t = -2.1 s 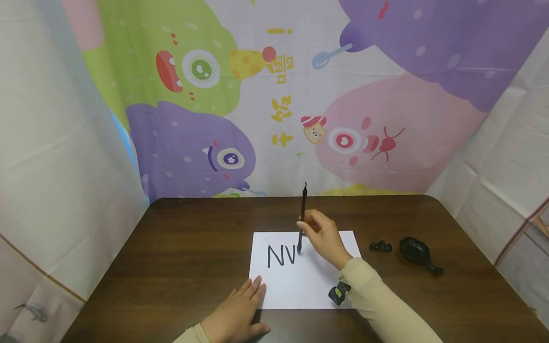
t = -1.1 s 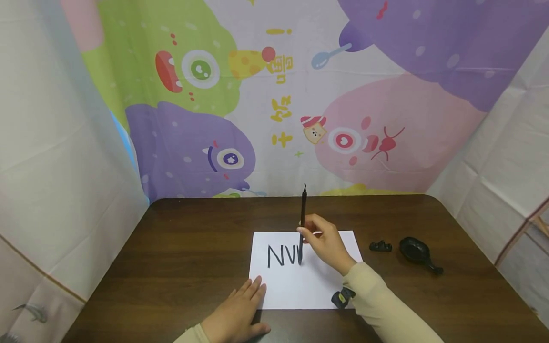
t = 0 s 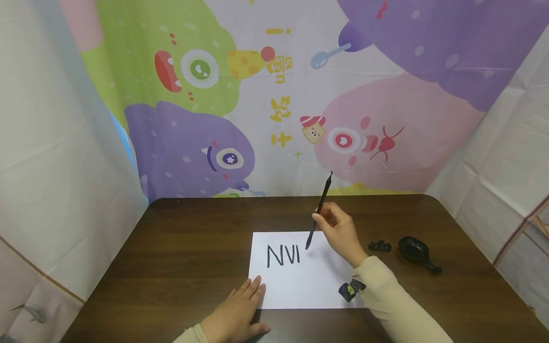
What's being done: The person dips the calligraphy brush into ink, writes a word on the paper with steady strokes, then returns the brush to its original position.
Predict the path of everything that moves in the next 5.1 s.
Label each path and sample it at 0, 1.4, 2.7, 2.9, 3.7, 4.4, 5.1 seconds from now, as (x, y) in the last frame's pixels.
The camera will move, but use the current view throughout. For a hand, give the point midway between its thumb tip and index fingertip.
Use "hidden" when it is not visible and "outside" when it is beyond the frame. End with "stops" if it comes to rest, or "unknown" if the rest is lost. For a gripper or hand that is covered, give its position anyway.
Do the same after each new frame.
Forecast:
black calligraphy brush: (318, 212) (313, 214) (311, 219) (311, 220) (310, 225) (316, 210) (317, 211)
right hand: (309, 213) (304, 215) (303, 220) (303, 220) (302, 224) (308, 211) (309, 211)

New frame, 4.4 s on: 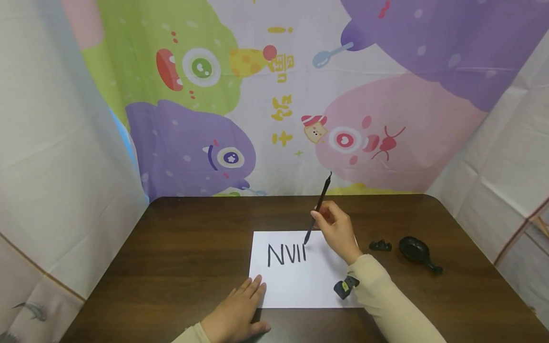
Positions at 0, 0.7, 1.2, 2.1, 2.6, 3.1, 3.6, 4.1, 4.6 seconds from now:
black calligraphy brush: (317, 210) (318, 210) (319, 212) (318, 216) (314, 218) (309, 222) (312, 219) (324, 213) (331, 210)
right hand: (309, 211) (310, 211) (310, 212) (311, 216) (306, 218) (301, 221) (303, 219) (316, 213) (322, 210)

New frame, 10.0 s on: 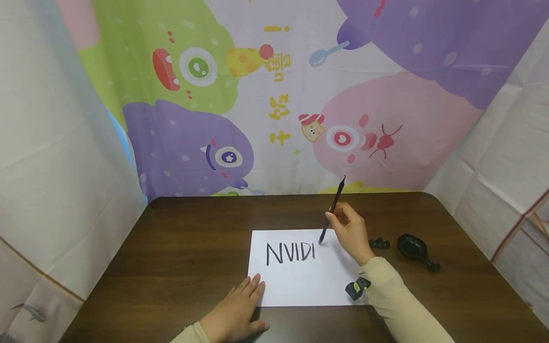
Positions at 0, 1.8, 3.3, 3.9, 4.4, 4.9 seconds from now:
black calligraphy brush: (332, 211) (329, 221) (339, 212) (341, 214) (345, 217) (349, 222)
right hand: (323, 211) (321, 222) (330, 213) (332, 215) (336, 219) (339, 223)

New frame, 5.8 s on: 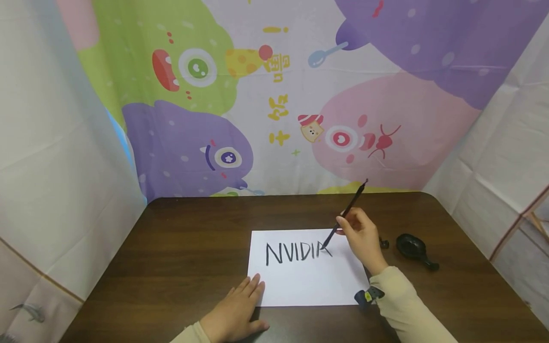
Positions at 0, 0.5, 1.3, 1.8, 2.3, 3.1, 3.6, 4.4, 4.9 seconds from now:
black calligraphy brush: (343, 216) (341, 215) (339, 216) (342, 216) (344, 214) (358, 204) (372, 202) (385, 203) (381, 214)
right hand: (334, 216) (331, 215) (330, 217) (332, 217) (335, 215) (349, 204) (362, 196) (376, 194) (372, 201)

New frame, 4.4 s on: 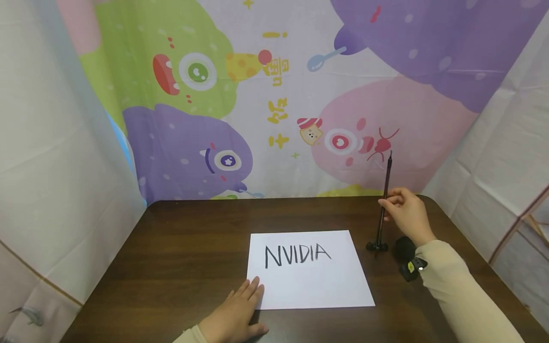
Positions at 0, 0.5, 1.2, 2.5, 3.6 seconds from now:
black calligraphy brush: (383, 206) (380, 216) (377, 228) (375, 234) (374, 236)
right hand: (375, 196) (371, 204) (369, 216) (367, 222) (366, 225)

